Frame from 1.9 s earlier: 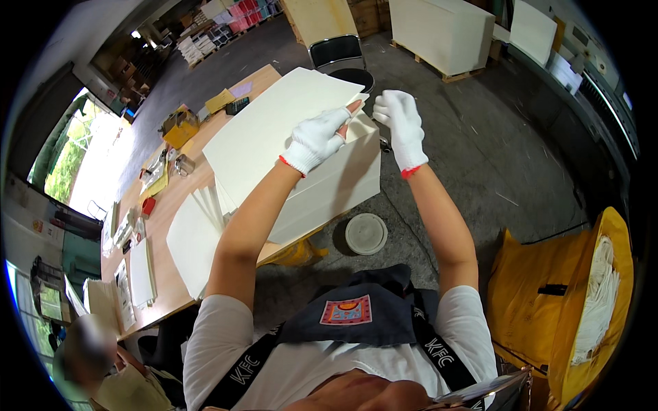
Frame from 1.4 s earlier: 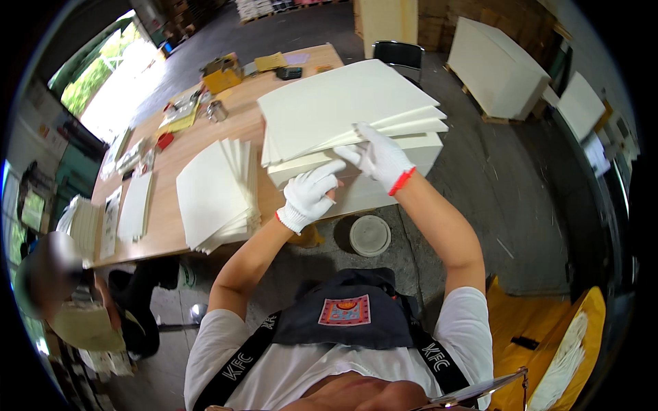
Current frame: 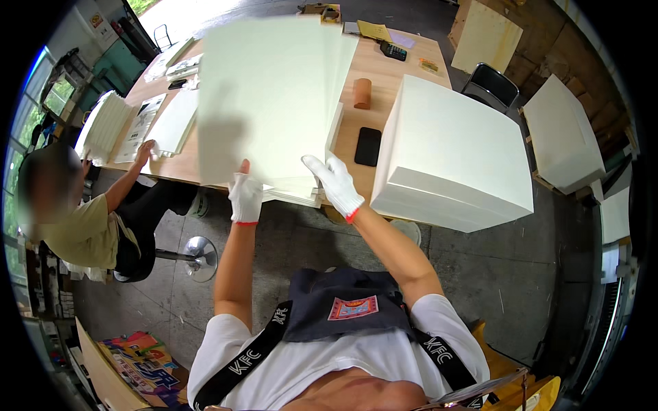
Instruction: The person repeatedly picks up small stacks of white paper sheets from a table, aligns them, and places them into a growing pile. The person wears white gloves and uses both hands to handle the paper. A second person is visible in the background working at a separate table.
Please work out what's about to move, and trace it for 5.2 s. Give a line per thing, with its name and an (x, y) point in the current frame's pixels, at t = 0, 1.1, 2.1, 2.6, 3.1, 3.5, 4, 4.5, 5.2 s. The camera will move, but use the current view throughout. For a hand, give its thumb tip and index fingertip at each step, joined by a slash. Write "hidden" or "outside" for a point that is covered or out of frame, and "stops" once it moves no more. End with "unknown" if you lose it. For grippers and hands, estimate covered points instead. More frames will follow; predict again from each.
fanned batch of white paper sheets: (267, 106) (294, 139) stops
left hand: (246, 170)/(243, 161) (337, 218)/(336, 206) (505, 177)/(512, 173) (509, 186)/(517, 174) (506, 187)/(512, 177) (512, 185)/(517, 177) (508, 190)/(512, 178) (511, 183)/(517, 180) (511, 192)/(526, 187)
right hand: (306, 159)/(312, 167) (452, 256)/(445, 260) (534, 179)/(528, 189) (542, 184)/(527, 181) (538, 184)/(529, 180) (538, 183)/(527, 182) (536, 185)/(528, 179) (536, 183)/(526, 184) (539, 188)/(529, 194)

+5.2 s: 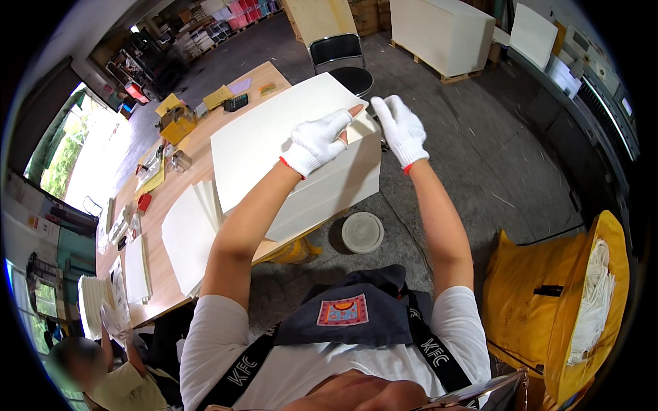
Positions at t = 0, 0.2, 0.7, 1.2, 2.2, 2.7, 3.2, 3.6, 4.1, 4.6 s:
right hand: (371, 103)/(381, 114) (363, 127)/(381, 129) (357, 119)/(372, 113) (370, 102)/(368, 115) (368, 105)/(369, 114) (368, 105)/(368, 115) (367, 104)/(370, 118) (368, 105)/(371, 120) (363, 129)/(380, 129) (359, 110)/(369, 117)

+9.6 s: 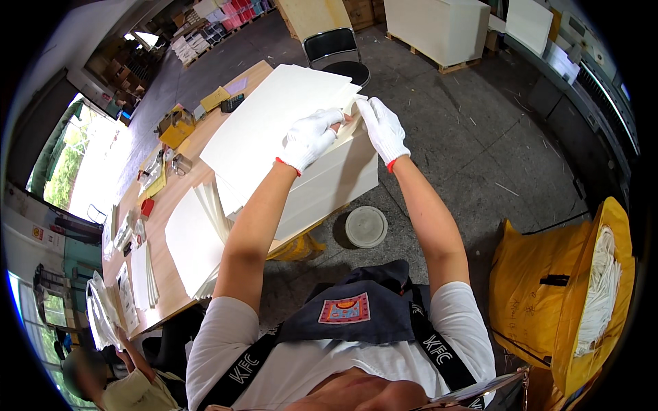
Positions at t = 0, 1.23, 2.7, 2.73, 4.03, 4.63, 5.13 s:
fanned batch of white paper sheets: (268, 128) (267, 130) (303, 186) (301, 189) (185, 246) (188, 241) (188, 241)
left hand: (339, 128)/(346, 118) (345, 135)/(349, 119) (254, 228)/(282, 212) (249, 228)/(280, 213) (206, 276)/(205, 276) (205, 277)/(197, 270) (237, 217)/(224, 190)
right hand: (360, 102)/(365, 113) (363, 106)/(365, 121) (383, 174)/(376, 175) (387, 178)/(380, 179) (217, 245)/(228, 246) (314, 265)/(315, 269) (383, 132)/(394, 124)

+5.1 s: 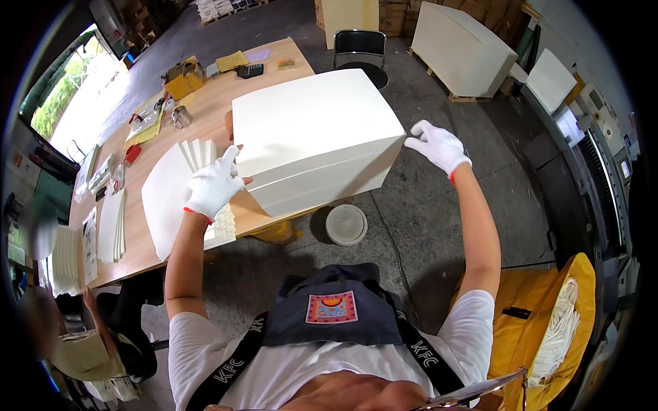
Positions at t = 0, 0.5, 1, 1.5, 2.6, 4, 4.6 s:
left hand: (246, 182)/(239, 151) (243, 181)/(242, 153) (320, 132)/(326, 110) (361, 123)/(368, 117) (370, 124)/(376, 109) (370, 124)/(374, 114) (373, 133)/(372, 119)
right hand: (409, 140)/(419, 136) (402, 140)/(412, 139) (394, 135)/(408, 141) (382, 110)/(398, 114) (397, 102)/(393, 114) stops

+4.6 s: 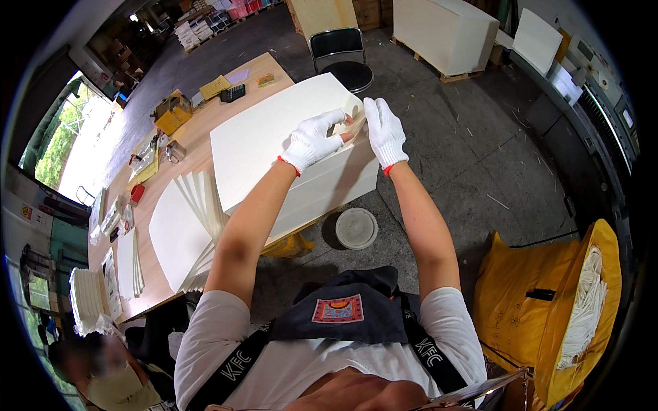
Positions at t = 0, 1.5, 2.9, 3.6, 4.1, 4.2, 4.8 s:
right hand: (367, 102)/(370, 112) (366, 105)/(370, 119) (370, 108)/(370, 115) (370, 110)/(372, 117) (365, 122)/(378, 122) (366, 113)/(373, 120) (371, 109)/(373, 125)

